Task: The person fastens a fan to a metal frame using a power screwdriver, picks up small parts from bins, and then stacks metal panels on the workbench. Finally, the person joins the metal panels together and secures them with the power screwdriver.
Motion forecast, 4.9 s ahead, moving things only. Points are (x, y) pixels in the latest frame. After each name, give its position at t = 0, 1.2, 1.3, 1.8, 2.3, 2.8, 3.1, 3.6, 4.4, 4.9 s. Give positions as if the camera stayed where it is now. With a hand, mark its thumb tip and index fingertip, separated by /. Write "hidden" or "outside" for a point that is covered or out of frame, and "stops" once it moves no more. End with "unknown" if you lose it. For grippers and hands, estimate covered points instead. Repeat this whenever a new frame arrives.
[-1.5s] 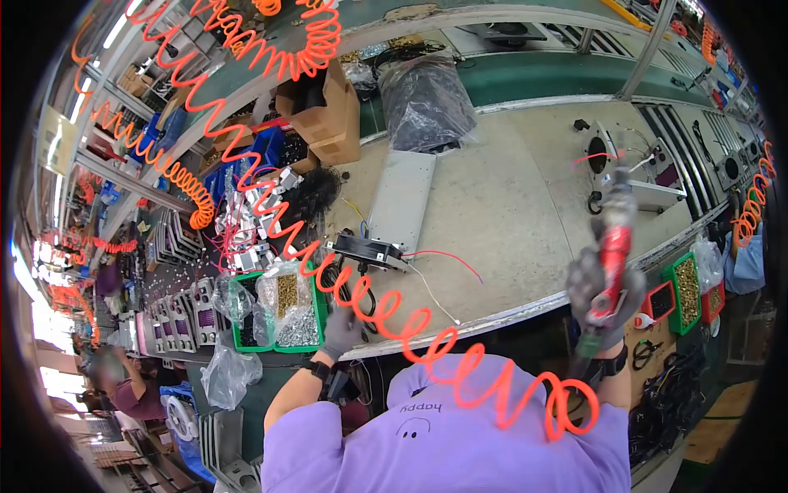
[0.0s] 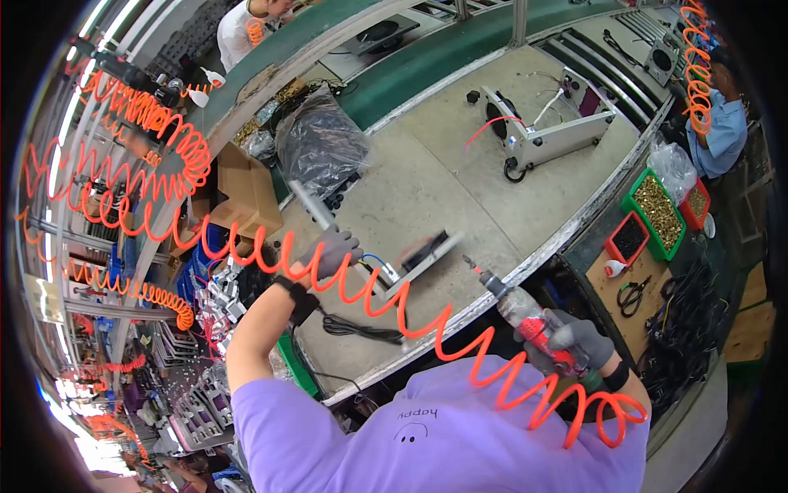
red pneumatic screwdriver: (537, 330) (439, 356) (406, 360) (289, 352) (277, 349) (293, 376) (337, 397) (415, 418) (580, 399) (592, 413)
L-shaped metal frame with fan and power cord: (376, 274) (413, 267) stops
grey control panel with purple grille: (219, 398) (219, 398) (219, 398) (219, 398) (226, 402) (188, 396) (205, 347) (319, 319) (316, 307) (316, 307)
left hand: (350, 263)/(352, 256) (383, 347)/(374, 334) (349, 372)/(340, 361) (226, 417)/(227, 419) (234, 427)/(235, 427) (193, 423)/(191, 416) (216, 386)/(208, 368) (351, 355)/(331, 341) (547, 294)/(547, 285) (621, 238)/(625, 235)
right hand: (560, 343)/(523, 338) (442, 362)/(435, 363) (409, 357)/(402, 360) (282, 336)/(292, 355) (271, 336)/(280, 352) (281, 347)/(290, 362) (329, 368)/(333, 380) (399, 396)/(393, 403) (575, 411)/(572, 389) (595, 407)/(591, 402)

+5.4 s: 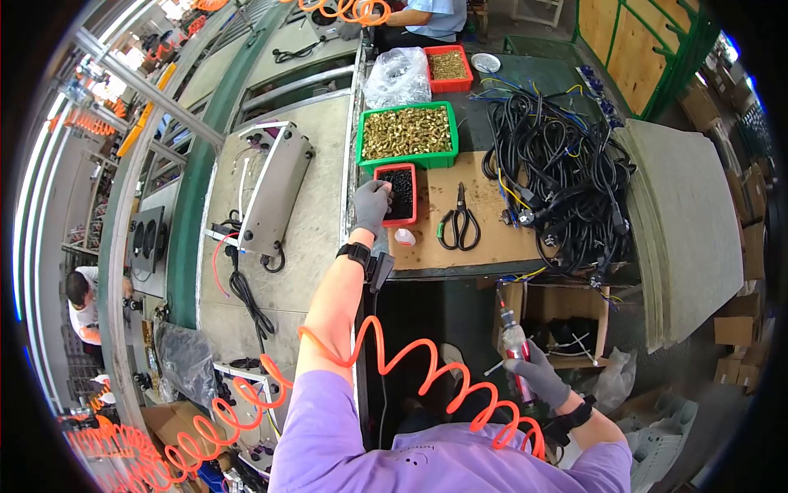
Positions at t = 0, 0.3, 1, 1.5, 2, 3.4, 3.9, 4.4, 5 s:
red pneumatic screwdriver: (518, 360) (495, 356) (386, 450) (355, 486) outside (351, 481) stops
small black screws: (389, 187) (382, 193) (322, 419) (313, 468) (315, 478) hidden hidden hidden hidden
left hand: (389, 185)/(389, 184) (379, 193)/(381, 184) (318, 419)/(320, 411) (308, 471)/(312, 462) (306, 477)/(309, 473) (300, 484)/(290, 473) (304, 483)/(298, 473) stops
right hand: (508, 364)/(510, 350) (484, 370)/(487, 348) (379, 469)/(388, 445) outside/(354, 479) outside/(350, 490) outside/(354, 475) stops

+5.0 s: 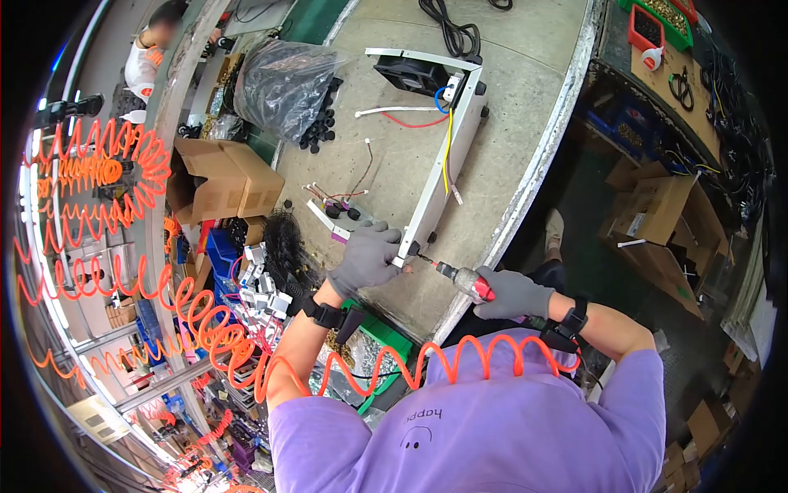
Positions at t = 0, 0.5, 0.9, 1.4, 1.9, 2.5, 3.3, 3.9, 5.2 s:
red pneumatic screwdriver: (483, 287) (476, 281) (476, 278) (480, 284) (481, 300) (484, 304) (482, 309) (475, 295) (467, 290)
grey control panel with purple grille: (341, 233) (340, 234) (342, 229) (359, 233) (359, 233) (359, 233) (359, 233) (355, 232) (350, 231)
left hand: (409, 271)/(407, 252) (410, 270)/(408, 250) (411, 271)/(409, 248) (369, 251)/(365, 235) (410, 272)/(419, 266) (414, 273)/(419, 263) (409, 273)/(421, 267) (389, 269)/(384, 241) (390, 261)/(387, 239)
right hand: (479, 312)/(483, 282) (476, 301)/(477, 272) (477, 297)/(478, 270) (478, 305)/(481, 278) (476, 326)/(477, 294) (478, 329)/(481, 299) (476, 336)/(477, 307) (470, 321)/(476, 291) (466, 313)/(471, 281)

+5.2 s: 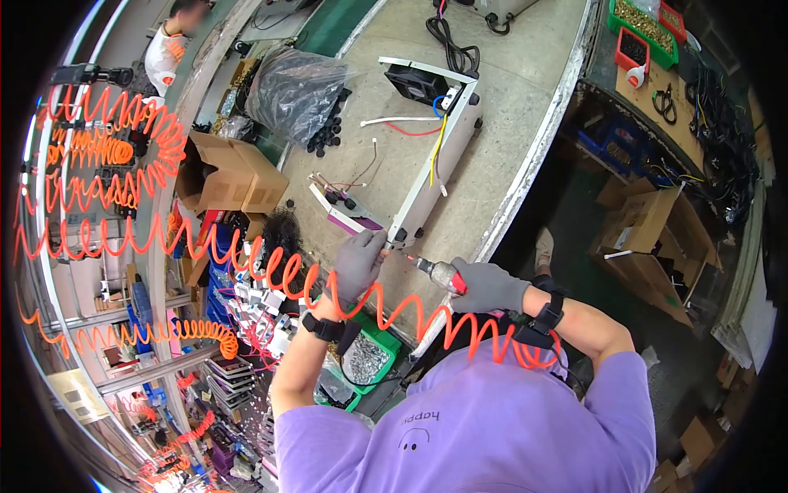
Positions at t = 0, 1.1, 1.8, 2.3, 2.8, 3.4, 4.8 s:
red pneumatic screwdriver: (457, 282) (475, 301) (463, 274) (467, 273) (498, 284) (495, 281) (375, 245)
grey control panel with purple grille: (351, 222) (350, 220) (350, 220) (347, 223) (372, 244) (368, 244) (344, 195)
left hand: (385, 251)/(384, 231) (399, 270)/(413, 269) (383, 261)/(375, 232) (405, 260)/(406, 239) (442, 271)/(438, 256) (439, 272)/(438, 256) (299, 326)/(296, 326)
right hand: (455, 303)/(461, 275) (471, 326)/(468, 289) (463, 295)/(468, 273) (467, 293)/(473, 271) (501, 300)/(502, 276) (501, 296)/(501, 272) (474, 55)/(473, 45)

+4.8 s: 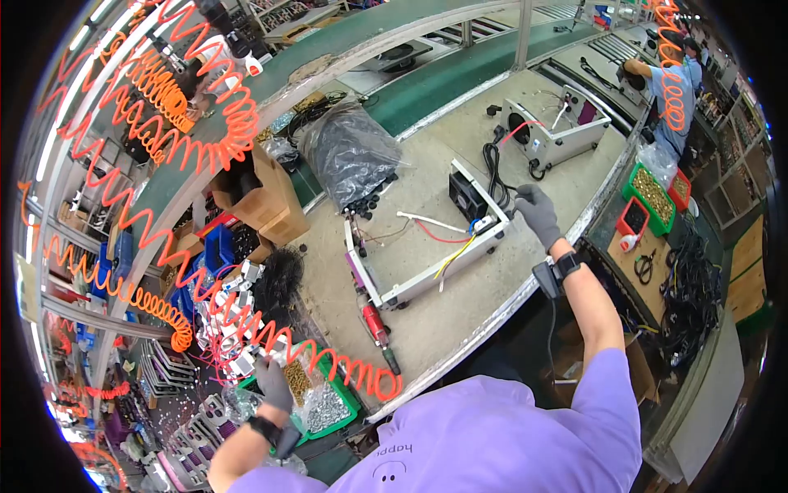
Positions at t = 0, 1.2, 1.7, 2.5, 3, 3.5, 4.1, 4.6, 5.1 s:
L-shaped metal frame with fan and power cord: (462, 244) (476, 214) (424, 123) (433, 129) stops
grey control panel with purple grille: (358, 265) (373, 159) (395, 83) stops
left hand: (275, 359)/(270, 357) (439, 241)/(442, 236) (404, 147)/(399, 141) (440, 318)/(446, 314) (518, 362)/(523, 360) (497, 390)/(500, 385) (494, 349)/(496, 348) (497, 342)/(498, 342) (490, 359)/(493, 358)
right hand: (515, 201)/(516, 191) (540, 169)/(530, 155) (448, 129)/(448, 110) (480, 193)/(485, 165) (542, 374)/(544, 369) (514, 362)/(514, 362) (489, 322)/(490, 317) (490, 324)/(489, 319) (527, 332)/(523, 329)

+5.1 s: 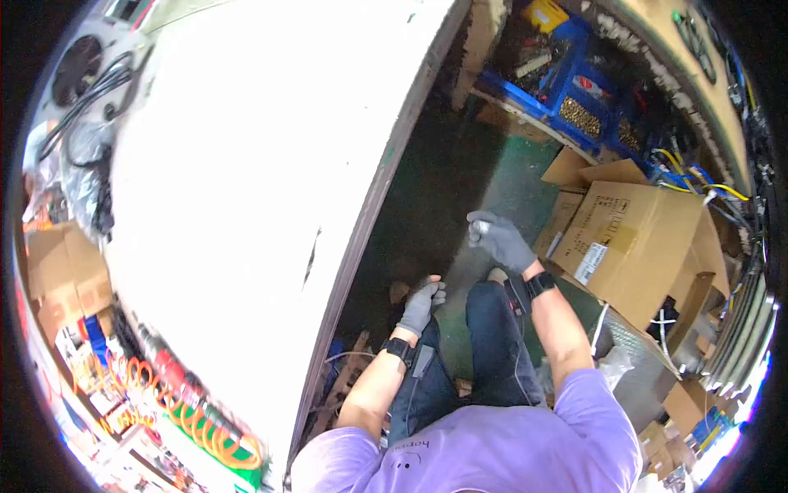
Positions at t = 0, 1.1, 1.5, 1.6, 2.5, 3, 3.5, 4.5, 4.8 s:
small clear plastic bag of parts: hidden (209, 463) (209, 463) (209, 463) (202, 453) (195, 481) (205, 474) outside (199, 487)
left hand: (435, 285)/(441, 279) outside outside outside (220, 484)/(224, 481) outside outside/(228, 490) outside outside/(204, 490)
right hand: (477, 226)/(468, 219) outside outside outside/(218, 491) (209, 455)/(196, 445) (211, 480)/(216, 474) (213, 479)/(217, 478) (184, 490)/(187, 491) (180, 482)/(187, 481)

